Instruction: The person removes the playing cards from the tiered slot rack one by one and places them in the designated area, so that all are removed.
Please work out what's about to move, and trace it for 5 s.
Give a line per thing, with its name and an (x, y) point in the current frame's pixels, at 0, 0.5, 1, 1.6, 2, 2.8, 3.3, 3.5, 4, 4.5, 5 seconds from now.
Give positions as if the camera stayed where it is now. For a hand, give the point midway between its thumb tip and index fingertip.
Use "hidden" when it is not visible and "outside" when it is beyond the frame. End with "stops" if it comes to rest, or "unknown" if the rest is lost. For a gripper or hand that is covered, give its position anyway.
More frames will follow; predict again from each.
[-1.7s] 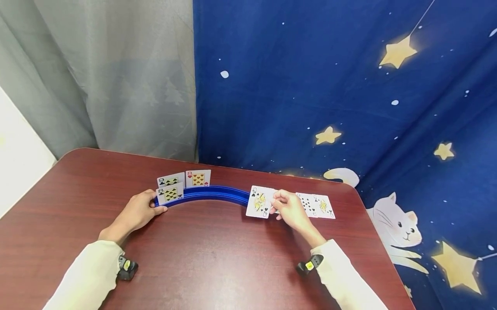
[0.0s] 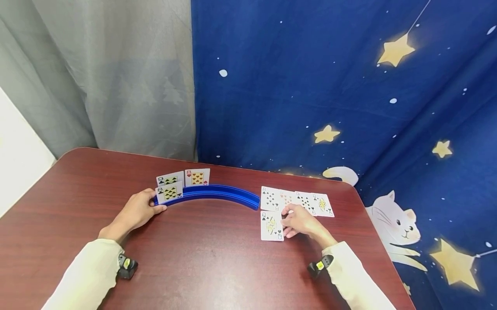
ten of hearts playing card: (197, 177) (197, 177) (197, 177) (197, 177) (197, 177) (199, 179) (205, 177) (211, 179) (230, 187) (258, 197) (276, 206)
right hand: (278, 221) (278, 216) (260, 197) (221, 187) (202, 180) (203, 178) (210, 176) (216, 179) (235, 187) (264, 199) (283, 206)

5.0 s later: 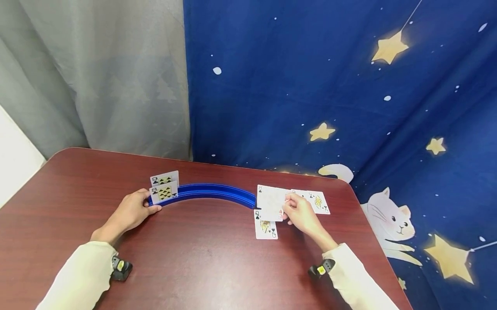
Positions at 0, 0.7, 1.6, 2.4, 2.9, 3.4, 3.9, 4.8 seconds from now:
ten of hearts playing card: (273, 205) (286, 218) (289, 225) stops
right hand: (279, 205) (292, 215) (292, 224) (293, 228) (292, 229) (283, 211) (247, 199) (207, 194)

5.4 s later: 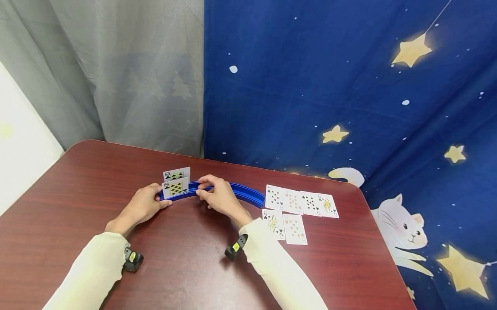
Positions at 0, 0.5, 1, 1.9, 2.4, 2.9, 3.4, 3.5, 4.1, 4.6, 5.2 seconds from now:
ten of clubs playing card: (175, 189) (175, 189) (176, 189) (183, 188) (206, 191) (226, 195) (244, 197) (248, 196) (268, 201) (284, 203) (297, 209)
right hand: (191, 188) (182, 184) (181, 186) (189, 183) (211, 187) (231, 191) (250, 194) (253, 195) (274, 199) (291, 202) (304, 205)

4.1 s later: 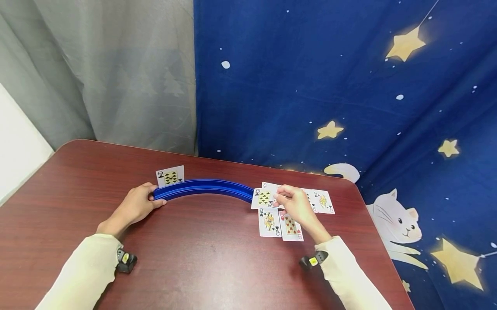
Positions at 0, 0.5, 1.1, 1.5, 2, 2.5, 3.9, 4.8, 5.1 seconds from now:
ten of clubs playing card: (264, 198) (279, 200) (293, 206) (301, 211) (307, 219) (311, 223) stops
right hand: (270, 196) (286, 199) (300, 202) (307, 206) (311, 214) (315, 220) (317, 226) (308, 217) (302, 211)

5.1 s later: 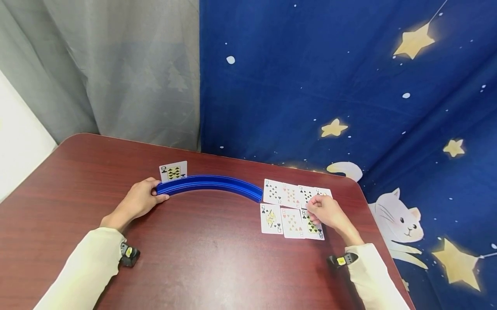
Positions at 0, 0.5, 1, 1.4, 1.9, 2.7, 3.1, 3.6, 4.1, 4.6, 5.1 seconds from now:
ten of clubs playing card: (173, 172) (173, 172) (173, 172) (173, 172) (173, 172) (173, 172) (173, 172) (173, 173) (173, 174) (174, 173) (184, 169)
right hand: (304, 209) (287, 197) (261, 188) (242, 183) (223, 179) (191, 174) (184, 172) (179, 171) (181, 171) (182, 170) (190, 165)

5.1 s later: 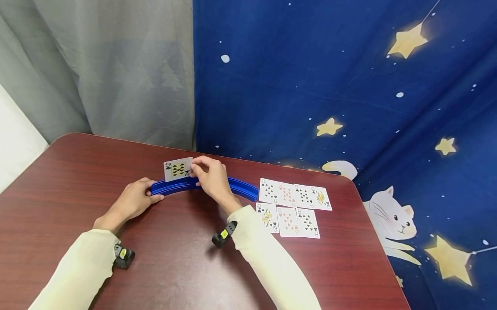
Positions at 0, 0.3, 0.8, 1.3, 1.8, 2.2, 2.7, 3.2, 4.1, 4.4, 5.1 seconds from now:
ten of clubs playing card: (179, 169) (187, 170) (201, 172) (213, 175) (227, 178) (234, 178) (240, 179) (248, 181) (266, 186) (271, 189) (285, 194)
right hand: (185, 165) (194, 166) (207, 169) (219, 172) (233, 175) (240, 175) (246, 177) (254, 178) (272, 183) (277, 186) (291, 191)

